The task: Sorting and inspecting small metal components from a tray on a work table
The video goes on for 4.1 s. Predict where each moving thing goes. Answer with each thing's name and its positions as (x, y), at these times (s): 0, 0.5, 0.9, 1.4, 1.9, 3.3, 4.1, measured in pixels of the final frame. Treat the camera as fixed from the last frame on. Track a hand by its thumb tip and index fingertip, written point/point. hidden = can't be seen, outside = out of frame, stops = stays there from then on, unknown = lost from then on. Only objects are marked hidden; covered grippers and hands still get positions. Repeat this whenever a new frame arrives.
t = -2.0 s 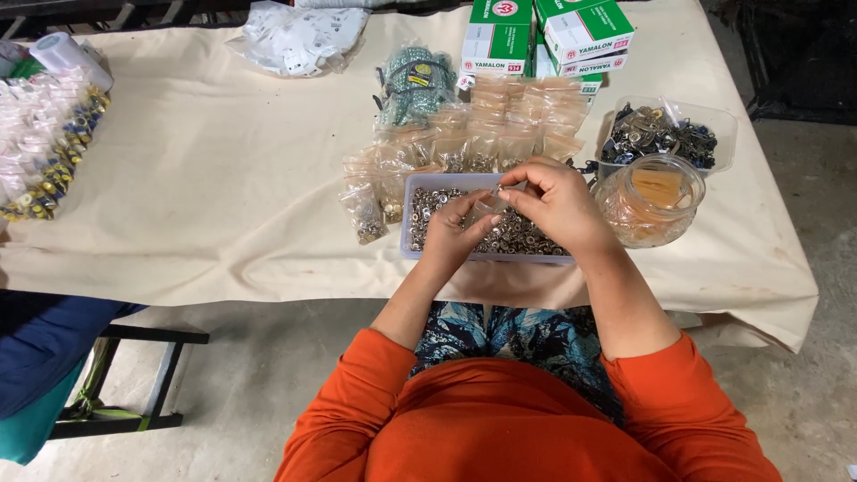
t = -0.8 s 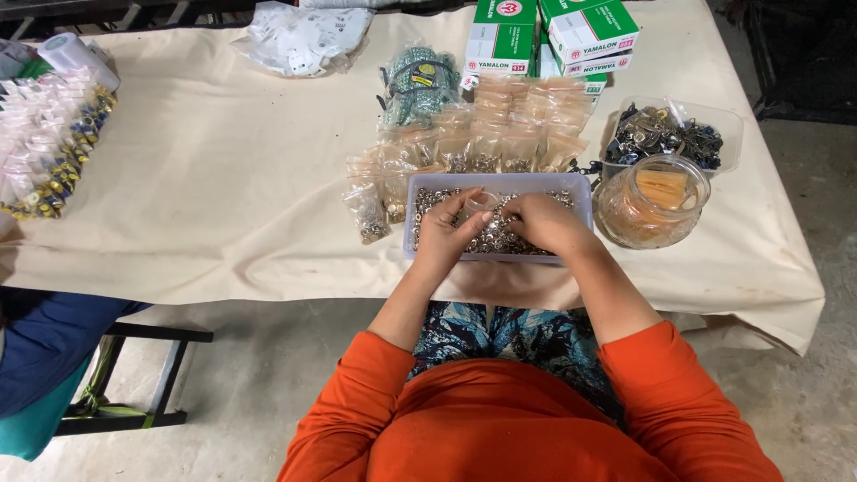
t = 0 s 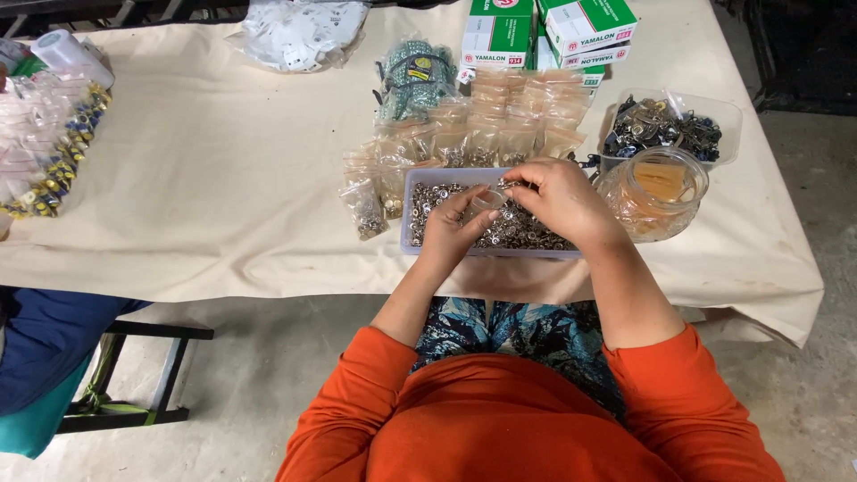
right hand: (515, 190)/(508, 179) (507, 186)/(500, 178) (507, 193)/(500, 181) (504, 188)/(490, 173) (502, 188)/(489, 183) (514, 184)/(500, 174) (502, 200)/(492, 194)

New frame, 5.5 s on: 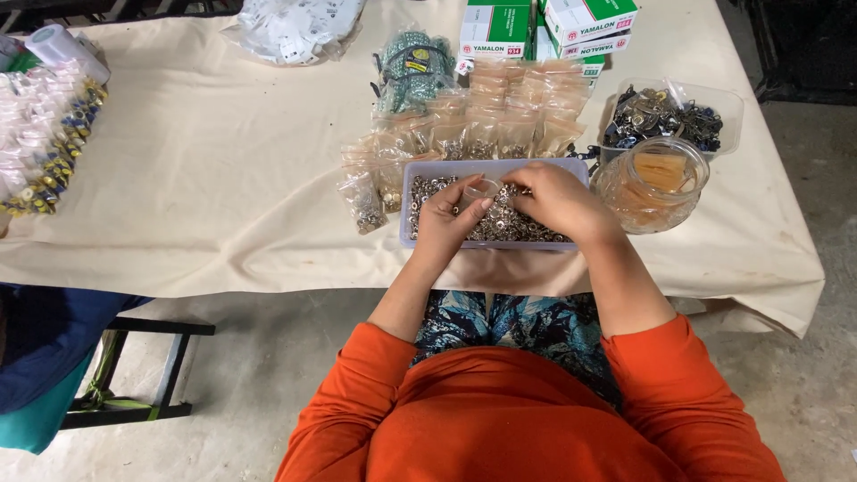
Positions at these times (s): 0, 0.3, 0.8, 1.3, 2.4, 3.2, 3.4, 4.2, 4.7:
left hand: (491, 202)/(482, 178) (492, 205)/(484, 180) (501, 207)/(493, 183) (508, 208)/(499, 184) (500, 207)/(491, 183) (494, 205)/(485, 181) (494, 205)/(486, 182) (501, 210)/(493, 186) (504, 210)/(497, 189)
right hand: (517, 193)/(503, 183) (511, 224)/(504, 215) (521, 175)/(510, 167) (507, 177)/(498, 175) (520, 175)/(517, 173) (511, 232)/(505, 220) (515, 210)/(509, 206) (512, 192)/(502, 183) (506, 189)/(496, 182)

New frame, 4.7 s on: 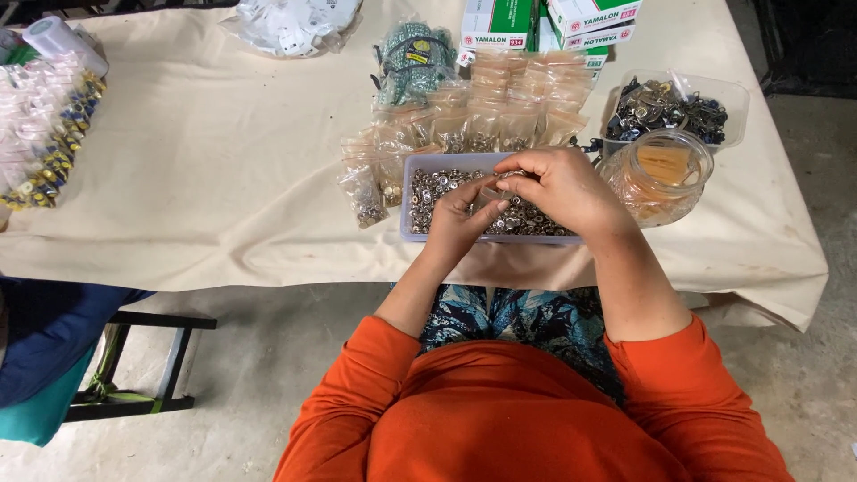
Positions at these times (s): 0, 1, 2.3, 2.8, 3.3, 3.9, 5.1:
small clear zip bag: (490, 197) (491, 198) (500, 215) (368, 198) (376, 187) (370, 195) (370, 195)
left hand: (506, 203)/(499, 182) (508, 204)/(501, 181) (501, 218)/(512, 211) (373, 183)/(380, 172) (369, 188)/(350, 158) (416, 177)/(402, 142) (528, 202)/(544, 194)
right hand: (508, 181)/(498, 174) (503, 179)/(494, 181) (517, 208)/(515, 205) (553, 225)/(547, 210) (686, 161)/(679, 152) (674, 159)/(673, 165) (545, 259)/(542, 255)

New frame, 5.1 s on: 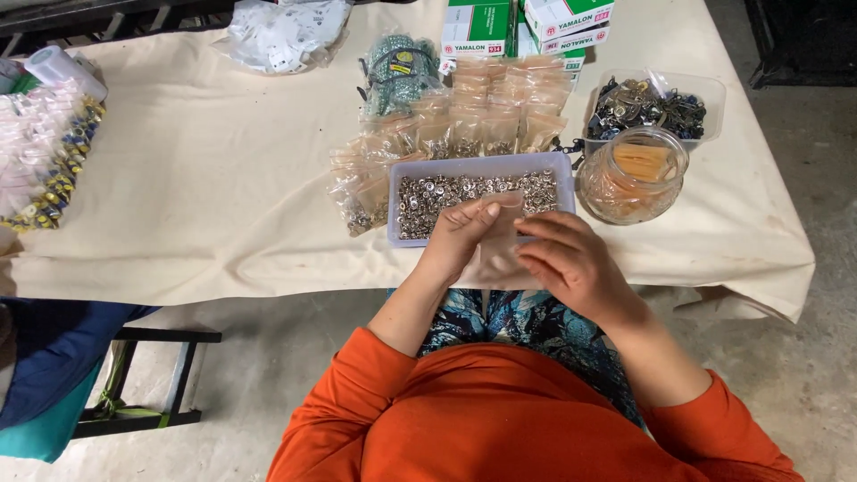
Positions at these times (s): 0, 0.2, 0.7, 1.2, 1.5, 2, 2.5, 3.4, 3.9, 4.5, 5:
small clear zip bag: (499, 238) (508, 231) (509, 258) (506, 265) (496, 277) (484, 276) (444, 200) (466, 198) (466, 199) (468, 202) (462, 198)
left hand: (502, 204)/(518, 195) (516, 212)/(525, 202) (515, 241)/(531, 228) (506, 257)/(519, 251) (505, 288)/(522, 263) (495, 282)/(510, 256) (447, 203)/(440, 166) (482, 210)/(469, 174) (482, 210)/(472, 175) (485, 212)/(475, 176) (478, 207)/(466, 174)
right hand: (521, 258)/(518, 255) (535, 230)/(525, 221) (513, 247)/(503, 237) (519, 260)/(518, 275) (501, 279)/(513, 295) (496, 275)/(500, 285) (496, 232)/(475, 202) (491, 179)/(486, 168) (486, 181)/(482, 169) (482, 184)/(474, 176) (529, 191)/(526, 188)

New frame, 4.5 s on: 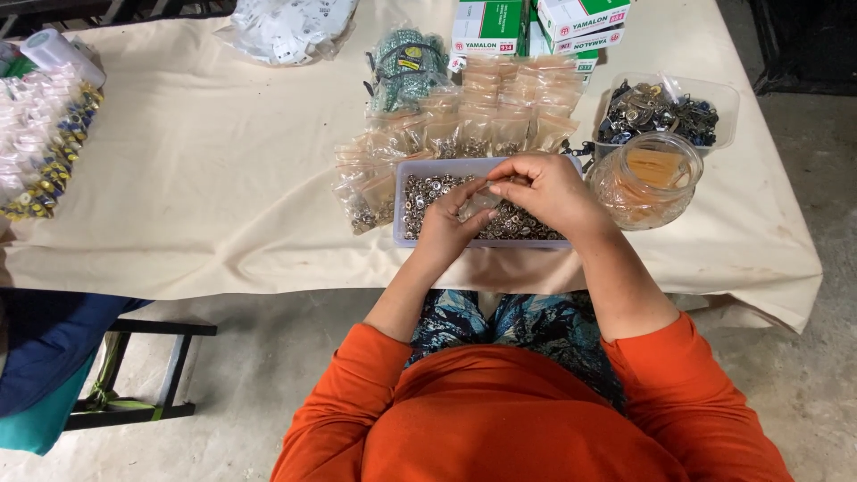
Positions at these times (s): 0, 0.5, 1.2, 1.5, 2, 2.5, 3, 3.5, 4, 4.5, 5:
left hand: (496, 216)/(486, 179) (488, 211)/(477, 177) (483, 208)/(473, 174) (484, 212)/(475, 178) (488, 210)/(478, 178) (489, 209)/(480, 179) (490, 211)/(481, 179) (492, 210)/(484, 179) (494, 211)/(487, 180) (479, 205)/(468, 173) (483, 210)/(474, 177)
right hand: (495, 188)/(487, 180) (538, 195)/(535, 192) (507, 227)/(501, 220) (505, 194)/(499, 191) (498, 185)/(489, 172) (494, 183)/(485, 173) (499, 189)/(492, 182) (495, 181)/(489, 175) (489, 185)/(481, 182) (508, 205)/(502, 196) (512, 204)/(505, 198)

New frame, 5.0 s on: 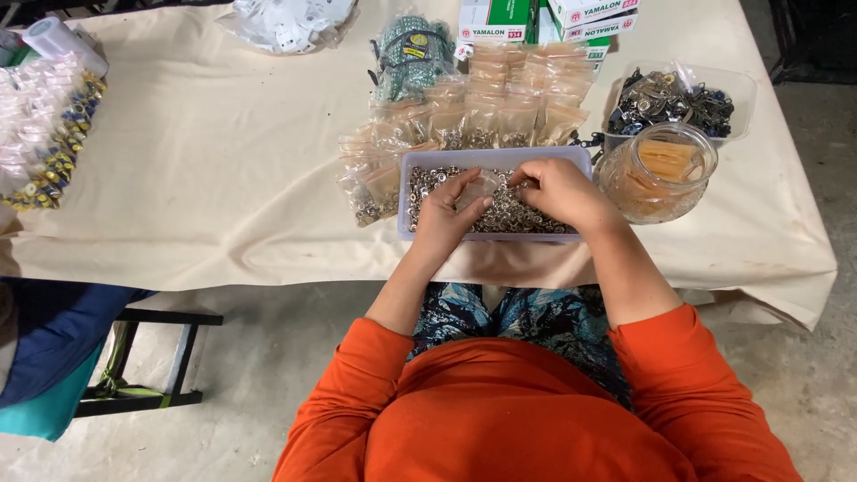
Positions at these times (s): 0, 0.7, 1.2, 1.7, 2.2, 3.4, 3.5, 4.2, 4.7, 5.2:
right hand: (520, 196)/(512, 190) (504, 182)/(496, 179) (502, 180)/(494, 180) (502, 182)/(497, 181) (523, 227)/(522, 211) (502, 181)/(493, 172) (505, 181)/(496, 176) (504, 223)/(499, 208) (520, 174)/(512, 165) (501, 181)/(492, 179)

